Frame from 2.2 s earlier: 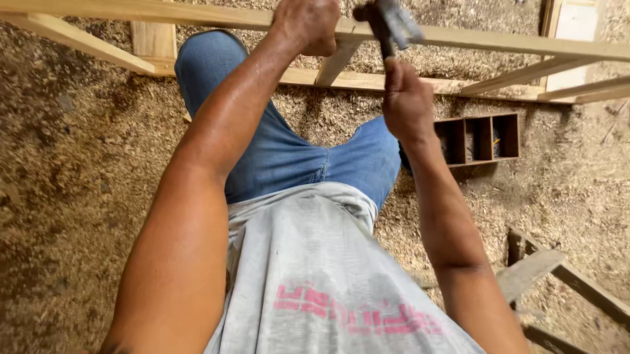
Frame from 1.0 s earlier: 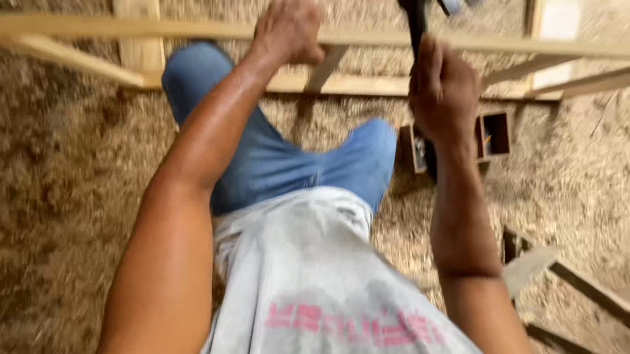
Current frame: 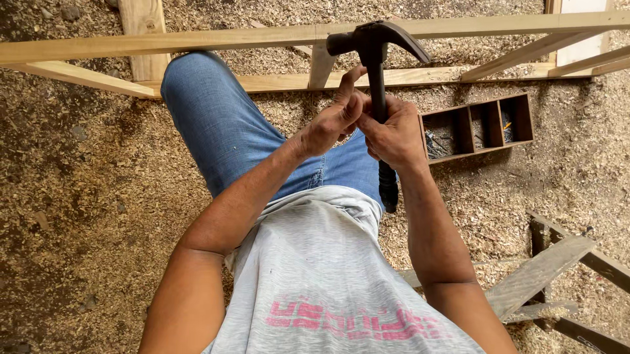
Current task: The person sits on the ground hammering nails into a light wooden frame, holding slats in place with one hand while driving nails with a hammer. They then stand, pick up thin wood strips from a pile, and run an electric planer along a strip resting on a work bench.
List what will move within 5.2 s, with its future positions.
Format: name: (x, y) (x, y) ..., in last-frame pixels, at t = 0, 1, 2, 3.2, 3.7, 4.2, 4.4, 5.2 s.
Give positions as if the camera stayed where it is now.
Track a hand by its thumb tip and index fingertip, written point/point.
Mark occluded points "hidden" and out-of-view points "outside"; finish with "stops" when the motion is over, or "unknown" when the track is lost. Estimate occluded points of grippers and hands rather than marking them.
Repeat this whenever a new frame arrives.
black claw hammer: (378, 98) (404, 45) (585, 63) (406, 64) (396, 63) (377, 97) (380, 98) (429, 66)
small steel nail: hidden (324, 13) (332, 14) (340, 28) stops
left hand: (352, 96)/(366, 61) (336, 7)/(339, 13) (339, 8)/(338, 15) (337, 47)/(312, 24) (343, 51)/(306, 35) (343, 52)/(302, 36) (345, 53)/(300, 37) (344, 53)/(297, 40)
right hand: (354, 109)/(354, 112) (410, 53)/(391, 78) outside/(552, 10) (413, 65)/(404, 99) (398, 73)/(400, 100) (360, 109)/(386, 102) (366, 106)/(392, 98) (438, 79)/(421, 104)

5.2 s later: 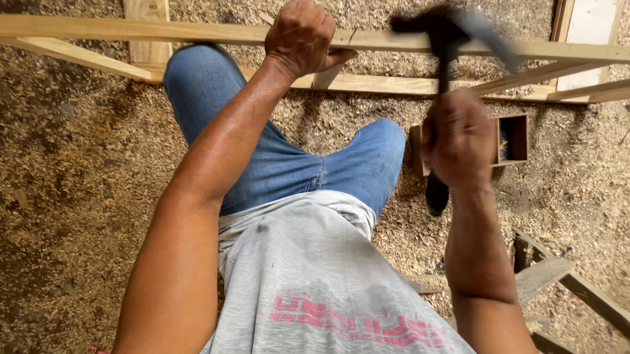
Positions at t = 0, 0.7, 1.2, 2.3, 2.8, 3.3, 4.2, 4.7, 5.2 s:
black claw hammer: (443, 87) (497, 144) (557, 141) (441, 88) (474, 104) (478, 97) (257, 19) outside outside
small steel nail: hidden hidden hidden hidden hidden hidden hidden (167, 27) (41, 4)
left hand: (355, 59)/(309, 42) (360, 57)/(315, 40) (361, 58)/(316, 42) (299, 36)/(293, 38) (299, 30)/(299, 38) (311, 36)/(313, 32) (226, 11)/outside (163, 32)/(164, 26) outside
right hand: (451, 102)/(430, 122) (540, 52)/(496, 42) (590, 59)/(523, 72) (437, 54)/(417, 77) (496, 42)/(464, 34) (484, 14)/(460, 60) (240, 37)/(245, 38) (157, 10)/(166, 12) outside/(152, 2)

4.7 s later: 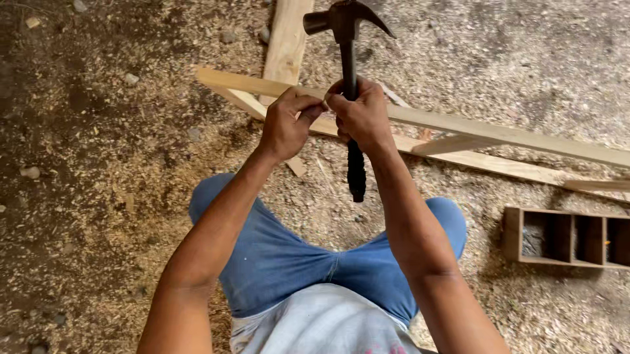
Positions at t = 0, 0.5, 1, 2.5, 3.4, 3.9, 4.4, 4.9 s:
black claw hammer: (349, 84) (327, 65) (311, 89) (262, 61) (246, 106) (291, 100) (292, 94) (287, 90)
small steel nail: (324, 103) (196, 59) (190, 68) (187, 70) (184, 69) stops
left hand: (322, 108)/(323, 103) (221, 65)/(224, 65) (232, 77)/(230, 73) (241, 75)/(242, 79) (245, 81)/(241, 82) (246, 91)/(245, 72) (259, 90)/(241, 65) (257, 84)/(231, 59)
right hand: (329, 93)/(335, 95) (322, 59)/(323, 85) (318, 77)/(310, 109) (212, 115)/(249, 123) (243, 106)/(255, 134) (266, 99)/(296, 80) (269, 93)/(290, 94) (267, 80)/(282, 80)

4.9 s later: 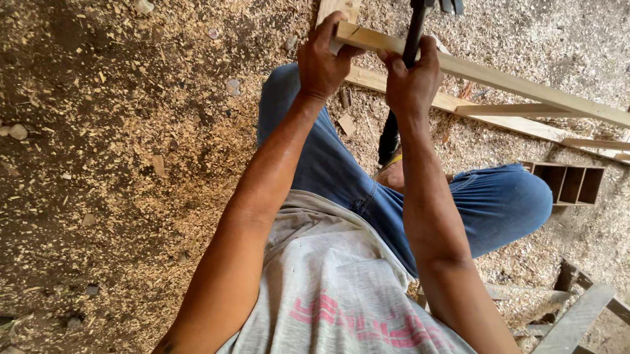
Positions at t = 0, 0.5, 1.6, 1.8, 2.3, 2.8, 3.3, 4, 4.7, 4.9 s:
black claw hammer: (409, 54) (404, 52) (398, 54) (397, 51) (416, 69) (369, 102) (383, 121) (392, 83) (411, 54) (411, 54)
light wooden frame: (512, 103) (514, 106) (511, 112) (510, 112) (505, 106) (504, 104) (508, 106) (508, 111) (501, 111) (502, 110)
left hand: (366, 41)/(344, 9) (363, 38)/(349, 7) (366, 38)/(347, 11) (364, 41)/(344, 1) (358, 60)/(339, 25) (358, 62)/(337, 29) (365, 60)/(333, 29) (361, 59)/(335, 16) (348, 40)/(340, 14) (352, 40)/(340, 13)
right hand: (388, 40)/(404, 41) (379, 31)/(402, 33) (372, 33)/(400, 33) (368, 34)/(400, 29) (416, 61)/(406, 69) (348, 103)/(361, 104) (369, 125)/(388, 132) (405, 71)/(400, 94) (391, 48)/(400, 54) (393, 46)/(401, 51)

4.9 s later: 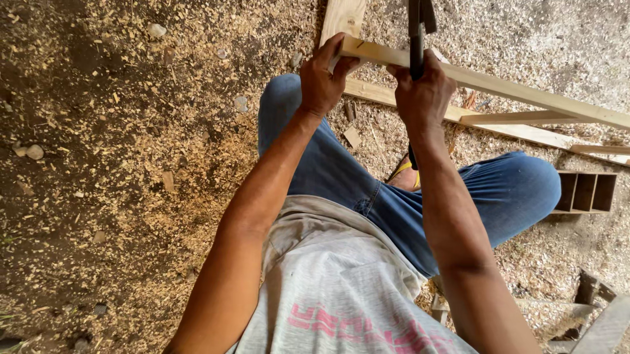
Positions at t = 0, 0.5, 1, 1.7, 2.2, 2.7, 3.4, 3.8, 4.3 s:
black claw hammer: (416, 65) (415, 61) (421, 53) (603, 197) (579, 74) (398, 80) (559, 95) (447, 79) (541, 78)
light wooden frame: (517, 112) (523, 109) (547, 124) (528, 137) stops
right hand: (399, 58)/(406, 63) (394, 58)/(410, 62) (428, 54)/(415, 76) outside/(579, 172) (509, 105)/(487, 125) (407, 86)/(406, 111) (525, 114)/(501, 126) (452, 101)/(446, 106) (508, 98)/(481, 107)

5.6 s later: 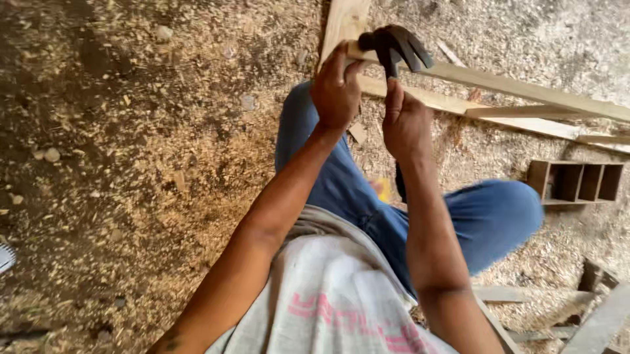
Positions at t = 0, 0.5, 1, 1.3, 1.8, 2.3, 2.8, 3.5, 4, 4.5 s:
black claw hammer: (393, 84) (402, 113) (423, 103) (415, 97) (417, 95) (451, 64) (494, 83) (432, 58) (435, 63) (419, 73)
small steel nail: hidden hidden (382, 102) (378, 93) (368, 40) (367, 37) (367, 39) (369, 36) hidden hidden
left hand: (359, 60)/(345, 46) (347, 90)/(351, 78) (364, 100)/(377, 92) (370, 88)/(373, 79) (364, 28)/(373, 31) (374, 30)/(375, 29) (375, 31)/(372, 35) (374, 50)/(358, 24) (377, 46)/(363, 10) (381, 47)/(364, 15)
right hand: (394, 84)/(389, 114) (373, 122)/(379, 118) (393, 106)/(398, 117) (396, 87)/(396, 101) (417, 92)/(405, 119) (448, 56)/(433, 83) (491, 47)/(471, 72) (440, 66)/(438, 99) (444, 63)/(440, 96) (430, 67)/(431, 96)

